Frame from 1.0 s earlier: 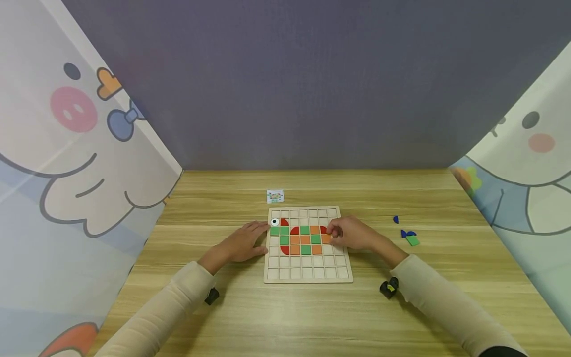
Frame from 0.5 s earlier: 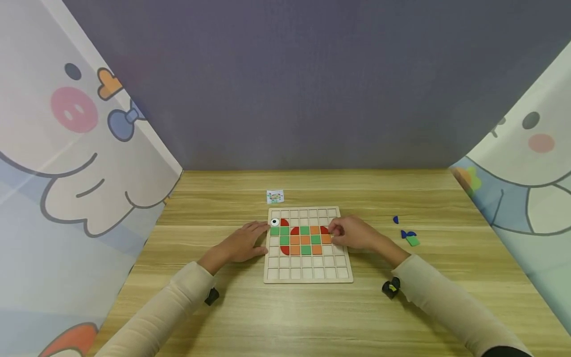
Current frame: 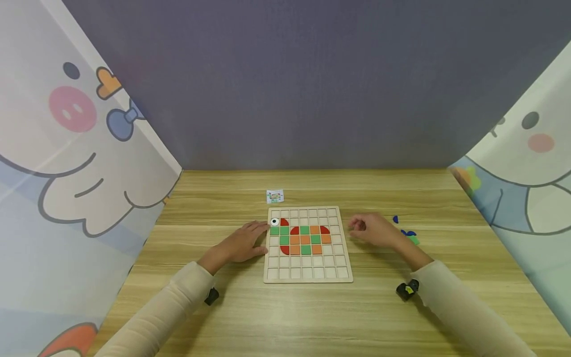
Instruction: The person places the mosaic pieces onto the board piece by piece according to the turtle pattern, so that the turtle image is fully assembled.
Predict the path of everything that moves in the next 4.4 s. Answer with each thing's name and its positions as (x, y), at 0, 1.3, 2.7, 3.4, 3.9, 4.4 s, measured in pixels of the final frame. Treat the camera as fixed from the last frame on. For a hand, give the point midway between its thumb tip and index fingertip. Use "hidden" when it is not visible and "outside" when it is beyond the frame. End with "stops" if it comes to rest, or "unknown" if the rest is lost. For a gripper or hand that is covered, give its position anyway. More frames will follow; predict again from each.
green square tile: (415, 240) (411, 241) (409, 239) (388, 233) (371, 235) (354, 237)
right hand: (352, 235) (417, 237) (418, 245) (395, 239) (377, 240) (359, 244)

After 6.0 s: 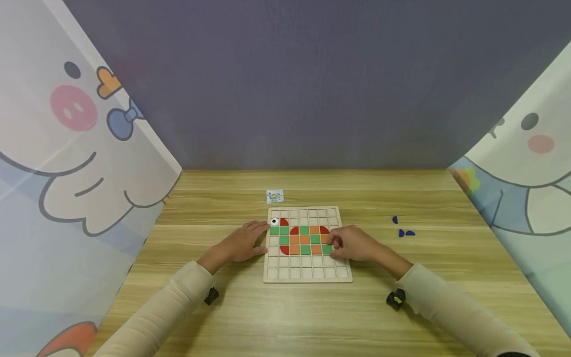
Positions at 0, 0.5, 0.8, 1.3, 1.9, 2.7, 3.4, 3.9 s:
blue semicircle tile: (394, 219) (394, 219) (394, 219) (394, 219) (395, 219) (396, 219) (391, 217) (375, 217)
right hand: (331, 256) (337, 247) (351, 233) (384, 219) (398, 219) (399, 223) (396, 221) (381, 220)

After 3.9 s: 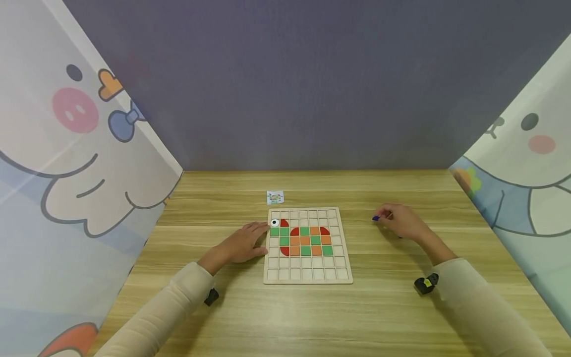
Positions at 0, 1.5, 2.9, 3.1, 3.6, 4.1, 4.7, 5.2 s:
blue semicircle tile: (376, 218) (304, 248) (294, 265) stops
right hand: (381, 221) (306, 254) (296, 270) (297, 270) (305, 260) (332, 246) (373, 232) (402, 231)

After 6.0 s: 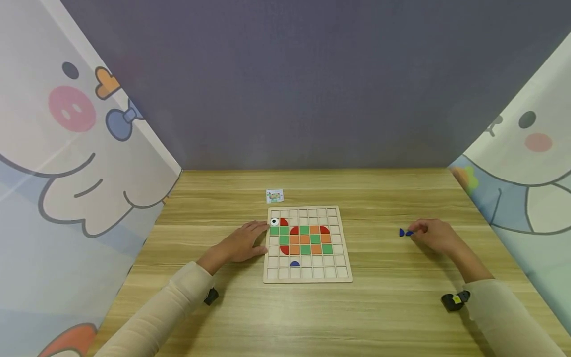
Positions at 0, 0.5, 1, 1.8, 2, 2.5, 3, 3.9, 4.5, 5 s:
blue semicircle tile: (410, 233) (410, 233) (401, 226) (360, 233) (352, 235) (334, 253) (330, 261) stops
right hand: (416, 237) (417, 240) (408, 231) (367, 236) (357, 240) (339, 257) (334, 265) (341, 250) (375, 235) (399, 232)

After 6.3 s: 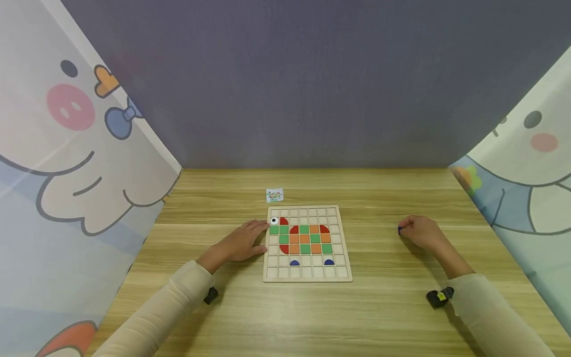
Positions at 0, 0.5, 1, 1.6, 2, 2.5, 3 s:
blue semicircle tile: (401, 230) (398, 230) (383, 228) (365, 226) (348, 230) (340, 235) hidden
right hand: (405, 233) (402, 234) (393, 230) (370, 228) (352, 233) (342, 238) unknown

